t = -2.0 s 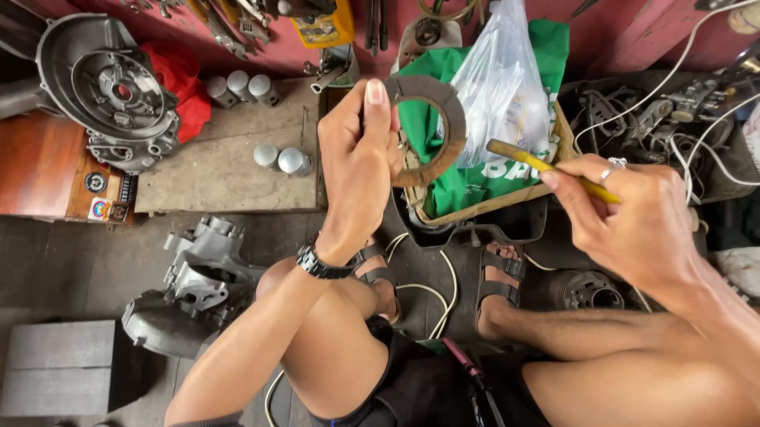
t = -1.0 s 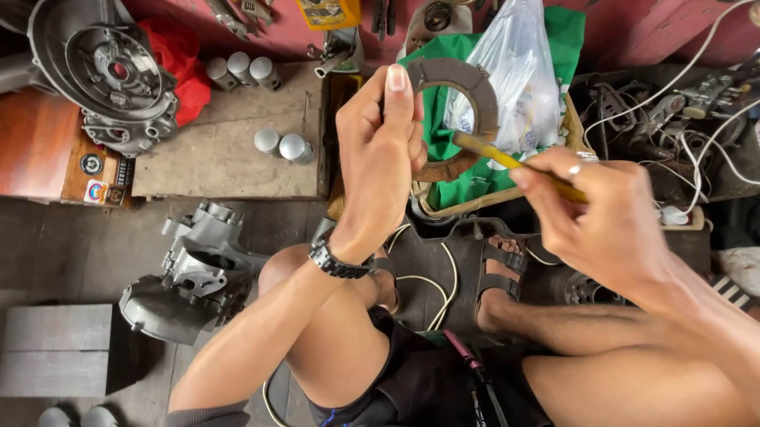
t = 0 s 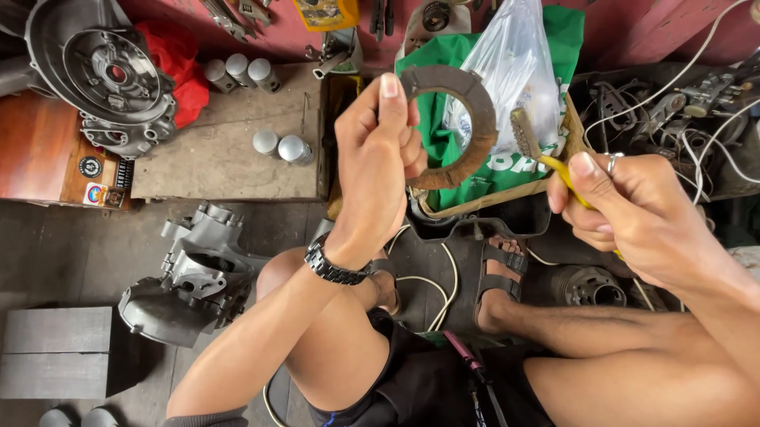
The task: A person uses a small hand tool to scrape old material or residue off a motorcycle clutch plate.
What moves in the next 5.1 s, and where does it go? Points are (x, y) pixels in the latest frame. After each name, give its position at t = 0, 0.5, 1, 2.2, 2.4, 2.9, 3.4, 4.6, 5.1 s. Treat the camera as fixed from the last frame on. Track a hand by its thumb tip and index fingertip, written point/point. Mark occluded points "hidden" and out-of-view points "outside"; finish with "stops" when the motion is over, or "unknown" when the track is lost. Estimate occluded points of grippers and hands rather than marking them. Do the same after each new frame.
brown ring-shaped clutch plate: (444, 126) (454, 128) (444, 116) (449, 117) (447, 115) (442, 109) (439, 110) (443, 110) (447, 112)
yellow-handled wire brush: (563, 172) (540, 166) (563, 154) (515, 173) (514, 170) (523, 156) (543, 126) (529, 157) (521, 171)
left hand: (388, 81)/(406, 125) (402, 83)/(422, 125) (386, 73)/(409, 115) (389, 82)/(404, 124) stops
right hand: (574, 161)/(561, 214) (565, 166)/(567, 177) (583, 162)/(588, 168) (535, 179)/(538, 185) (532, 175)/(539, 185) (543, 161)/(544, 170) (563, 132)/(564, 146) (553, 164)/(552, 178) (538, 171)/(550, 179)

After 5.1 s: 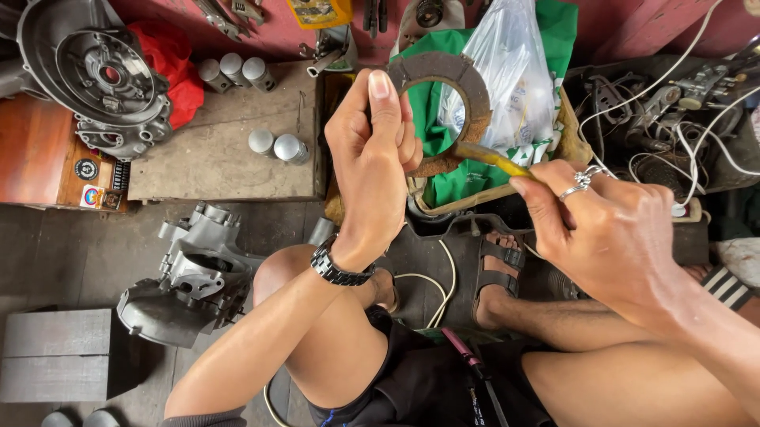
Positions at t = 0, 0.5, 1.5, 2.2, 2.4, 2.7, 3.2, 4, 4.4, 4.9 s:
brown ring-shaped clutch plate: (438, 113) (450, 117) (442, 112) (442, 111) (438, 108) (433, 102) (443, 92) (445, 102) (441, 111) (449, 118)
yellow-handled wire brush: (514, 170) (528, 166) (510, 164) (515, 157) (535, 144) (549, 132) (559, 132) (541, 134) (572, 119) (550, 137)
left hand: (380, 80)/(398, 124) (396, 65)/(422, 115) (388, 59)/(418, 107) (387, 61)/(418, 109) (381, 59)/(411, 108) (376, 56)/(408, 100) (382, 56)/(420, 93) (387, 61)/(424, 100) (379, 64)/(414, 107) (401, 62)/(428, 111)
right hand: (531, 170)/(543, 177) (553, 179)/(561, 182) (534, 172)/(534, 183) (531, 170)/(532, 186) (548, 159)/(564, 171) (559, 146)/(570, 159) (558, 138)/(559, 166) (544, 138)/(544, 161) (573, 124)/(569, 144) (553, 144)/(545, 164)

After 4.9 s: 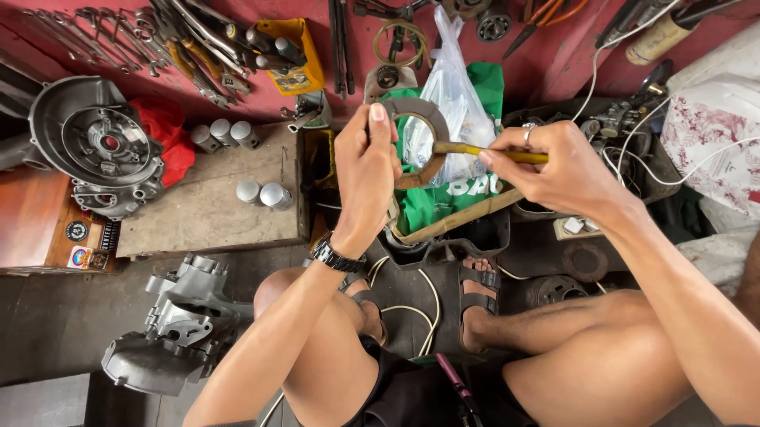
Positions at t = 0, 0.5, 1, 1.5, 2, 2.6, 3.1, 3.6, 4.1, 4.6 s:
yellow-handled wire brush: (490, 153) (474, 170) (486, 167) (506, 150) (485, 172) (480, 179) (494, 172) (505, 161) (482, 174) (479, 165)
left hand: (372, 107)/(396, 140) (378, 110)/(386, 148) (377, 114)/(384, 153) (380, 117)/(386, 153) (381, 118)/(387, 155) (384, 115)/(390, 152) (380, 117)/(384, 155) (375, 116)/(382, 153) (379, 118)/(385, 157) (372, 112)/(378, 151)
right hand: (493, 158)/(491, 174) (476, 177)/(482, 180) (488, 171)/(490, 173) (508, 156)/(507, 157) (493, 175)/(497, 181) (489, 181)/(495, 188) (500, 173)/(500, 166) (509, 163)/(522, 170) (488, 178)/(490, 180) (490, 172)/(492, 173)

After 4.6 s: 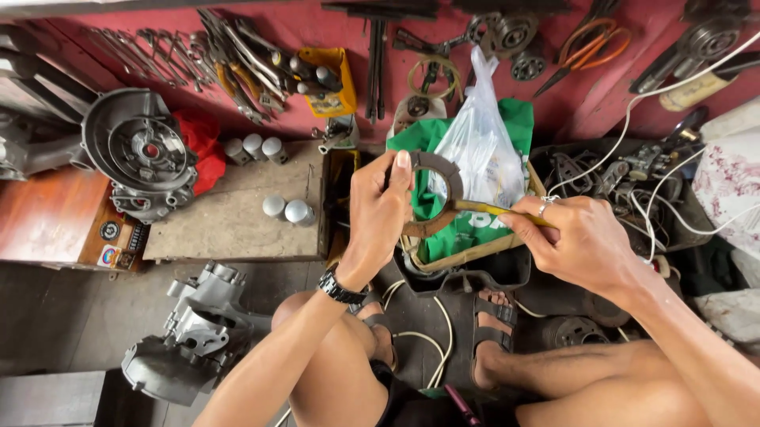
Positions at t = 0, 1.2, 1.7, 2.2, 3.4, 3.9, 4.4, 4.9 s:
left hand: (403, 155)/(405, 192) (392, 155)/(396, 189) (401, 157)/(405, 192) (402, 160)/(404, 196) (413, 161)/(414, 196) (403, 161)/(406, 197) (407, 165)/(410, 197) (418, 169)/(418, 199)

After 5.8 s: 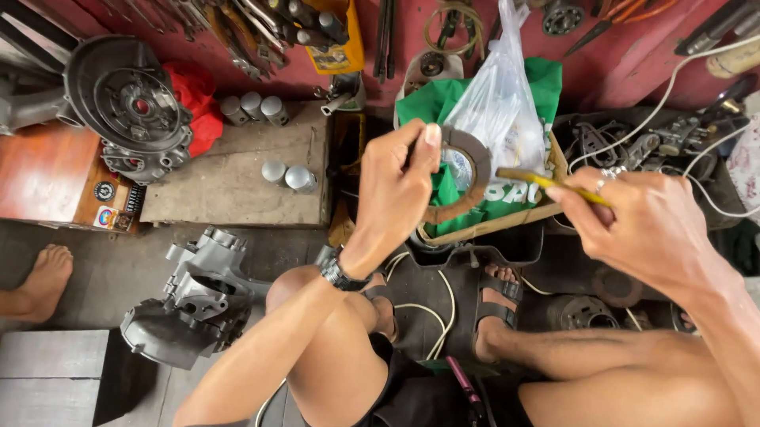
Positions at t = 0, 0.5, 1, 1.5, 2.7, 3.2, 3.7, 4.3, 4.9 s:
yellow-handled wire brush: (552, 185) (538, 184) (543, 201) (531, 187) (563, 179) (542, 181) (541, 179) (539, 173) (523, 198)
right hand: (566, 187)/(575, 196) (551, 187)/(556, 188) (546, 210)/(551, 215) (539, 191)/(555, 201) (567, 182)/(575, 194) (554, 183)/(555, 184) (558, 183)/(565, 180) (553, 174)/(556, 171) (537, 196)/(543, 196)

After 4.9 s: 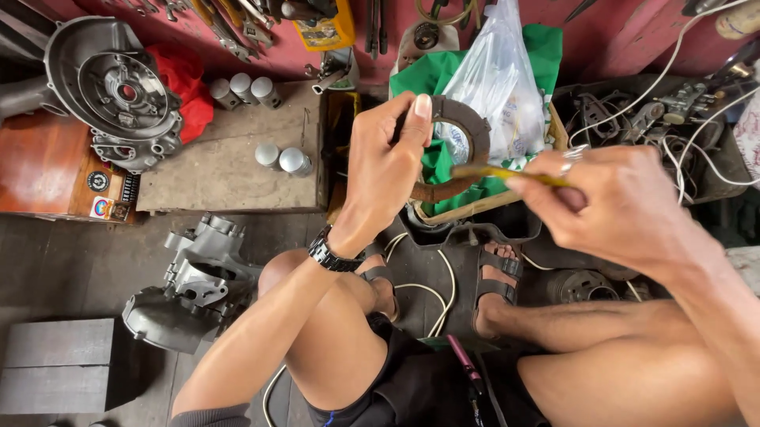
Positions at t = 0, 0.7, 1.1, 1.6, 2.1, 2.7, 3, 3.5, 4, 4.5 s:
yellow-handled wire brush: (514, 174) (526, 174) (523, 168) (526, 163) (557, 143) (551, 137) (548, 142) (540, 167) (523, 157) (564, 145)
right hand: (529, 171)/(535, 171) (534, 177)/(538, 178) (530, 169)/(543, 179) (535, 164)/(548, 163) (567, 147)/(576, 148) (566, 134)/(580, 143) (551, 143)/(562, 131) (548, 174)/(545, 156) (532, 158)/(541, 160) (566, 149)/(568, 153)

